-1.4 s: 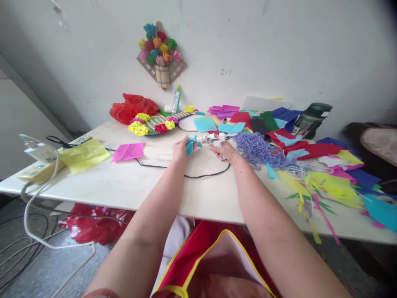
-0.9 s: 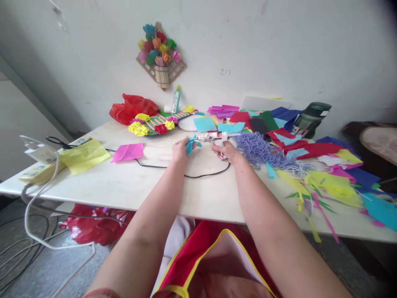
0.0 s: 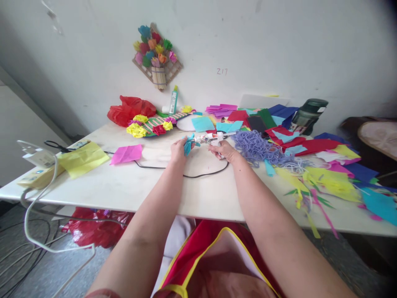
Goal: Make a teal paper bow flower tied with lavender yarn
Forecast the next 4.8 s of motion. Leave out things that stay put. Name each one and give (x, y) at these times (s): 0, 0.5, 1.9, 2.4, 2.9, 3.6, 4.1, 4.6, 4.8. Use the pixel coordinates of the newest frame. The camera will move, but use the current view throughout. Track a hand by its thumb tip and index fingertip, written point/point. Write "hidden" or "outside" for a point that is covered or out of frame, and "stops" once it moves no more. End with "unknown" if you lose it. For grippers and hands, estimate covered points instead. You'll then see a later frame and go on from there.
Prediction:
teal paper bow: (188, 147) (188, 146) (188, 143) (185, 141) (183, 141) (191, 142) (193, 141) (199, 143) (201, 144)
white hot glue gun: (212, 137) (212, 137) (216, 136) (204, 142) (203, 142) (205, 146) (205, 146) (205, 146) hidden
left hand: (188, 136)/(187, 139) (188, 137)/(187, 140) (187, 135)/(188, 137) (181, 133)/(183, 134) (178, 133)/(181, 131) (188, 136)/(192, 134) (190, 134)/(193, 134) (192, 135)/(197, 137) (196, 136)/(199, 137)
right hand: (206, 148)/(212, 150) (206, 147)/(212, 149) (211, 143)/(214, 139) (206, 148)/(206, 138) (208, 147)/(207, 137) (209, 138)/(207, 142) (205, 135)/(205, 139) (209, 139)/(211, 137) (211, 138)/(213, 137)

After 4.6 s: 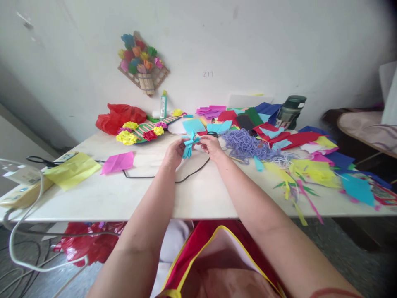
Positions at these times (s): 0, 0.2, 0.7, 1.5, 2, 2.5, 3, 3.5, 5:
left hand: (182, 138)/(187, 140) (186, 139)/(189, 140) (188, 142)/(185, 141) (191, 147)/(190, 145) stops
right hand: (199, 141)/(201, 139) (201, 140)/(202, 139) (200, 142)/(198, 137) (197, 139)/(196, 140) (196, 141)/(195, 143) (195, 141)/(195, 143) (195, 144)/(194, 143) (196, 144)/(196, 146) (195, 144)/(195, 147)

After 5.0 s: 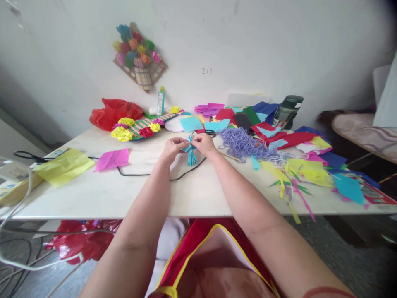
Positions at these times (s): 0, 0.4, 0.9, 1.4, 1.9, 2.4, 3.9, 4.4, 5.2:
left hand: (190, 143)/(188, 143) (188, 144)/(187, 143) (189, 144)/(186, 144) (188, 143)/(186, 145) (191, 142)/(188, 144) (192, 141)/(190, 144) (189, 139)/(185, 140) (192, 142)/(187, 143) (180, 137)/(186, 140)

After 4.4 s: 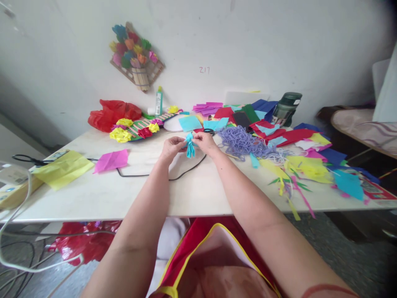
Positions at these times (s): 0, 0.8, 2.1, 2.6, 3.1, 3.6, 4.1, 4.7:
teal paper bow: (190, 145) (190, 145) (187, 147) (183, 149) stops
thin wooden stick: hidden hidden (208, 146) (203, 132) (198, 140) (195, 141) (191, 140) (190, 143)
left hand: (190, 141)/(185, 142) (179, 137)/(185, 139) stops
right hand: (192, 140)/(193, 142) (192, 140)/(192, 141) (209, 148)/(211, 143) (201, 132)/(203, 140) (198, 142)/(200, 144) (197, 143)/(199, 144) (194, 143)/(189, 137) (192, 143)/(186, 138)

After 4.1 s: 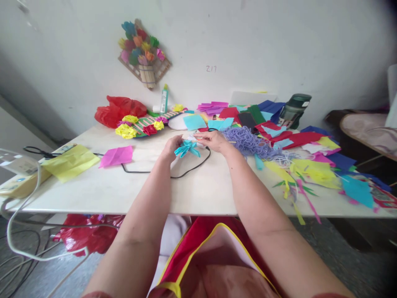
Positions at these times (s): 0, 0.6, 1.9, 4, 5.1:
left hand: (182, 135)/(184, 141) (184, 136)/(185, 141) (189, 141)/(188, 148) unknown
right hand: (199, 142)/(194, 136) (197, 142)/(190, 137) (193, 139)/(198, 145) (192, 139)/(194, 141) (196, 139)/(193, 138)

